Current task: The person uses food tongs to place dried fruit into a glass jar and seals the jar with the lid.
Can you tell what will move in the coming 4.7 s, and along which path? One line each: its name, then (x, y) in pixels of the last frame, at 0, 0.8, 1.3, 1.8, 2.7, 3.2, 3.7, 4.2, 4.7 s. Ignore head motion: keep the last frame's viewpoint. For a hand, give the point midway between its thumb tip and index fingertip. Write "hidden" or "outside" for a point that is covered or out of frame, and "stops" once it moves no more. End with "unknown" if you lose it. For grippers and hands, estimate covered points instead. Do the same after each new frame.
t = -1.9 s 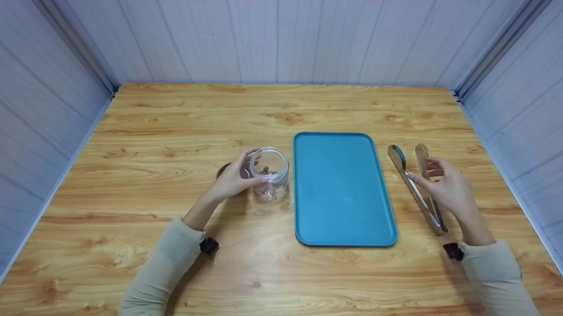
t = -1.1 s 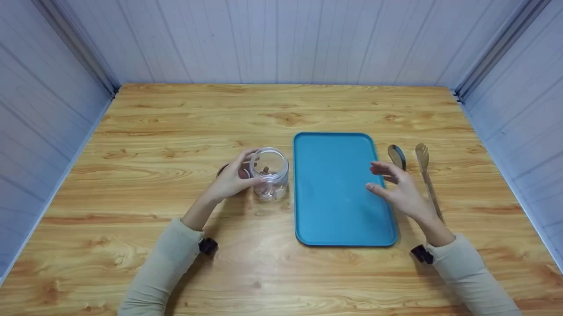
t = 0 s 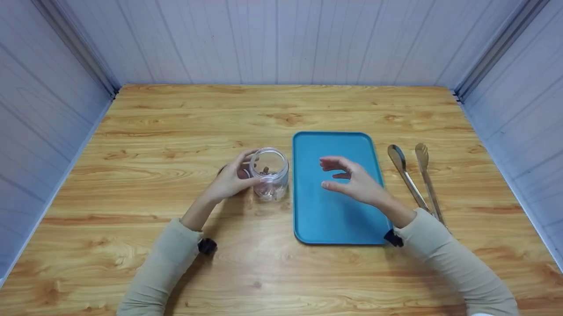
left hand: (259, 163) (259, 163) (258, 163) (259, 163) (258, 163) (238, 160) (231, 171) (231, 176) (231, 177)
right hand: (319, 169) (291, 168) (282, 168) (276, 171) (273, 170) stops

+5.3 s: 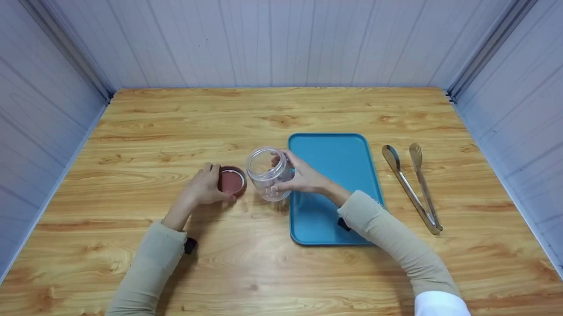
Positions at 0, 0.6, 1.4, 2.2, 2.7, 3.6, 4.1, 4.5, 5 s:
clear glass jar: (270, 174) (285, 173) (310, 171) (309, 178) (308, 180) (301, 181) (295, 183) stops
reddish-brown jar lid: (230, 182) (228, 178) (238, 170) (231, 168) (232, 168) (243, 171) (258, 175) (267, 180) (273, 183)
left hand: (224, 180) (225, 176) (233, 166) (223, 161) (223, 160) (239, 165) (258, 170) (268, 176) (275, 179)
right hand: (270, 169) (284, 167) (309, 167) (307, 174) (305, 174) (299, 178) (294, 182) (291, 183) unknown

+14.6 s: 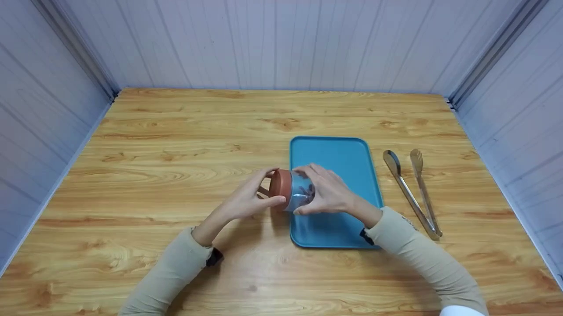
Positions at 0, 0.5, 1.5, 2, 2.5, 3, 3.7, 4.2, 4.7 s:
clear glass jar: (296, 190) (296, 190) (297, 187) (295, 186) (290, 187) (284, 187) (276, 186) (268, 183) (265, 182)
reddish-brown jar lid: (281, 189) (281, 189) (282, 182) (284, 177) (283, 176) (281, 175) (274, 175) (267, 172) (265, 172)
left hand: (280, 181) (280, 184) (278, 179) (274, 178) (274, 179) (272, 177) (266, 176) (260, 173) (256, 172)
right hand: (290, 189) (290, 190) (292, 184) (293, 181) (289, 182) (288, 177) (283, 172) (274, 171) (271, 171)

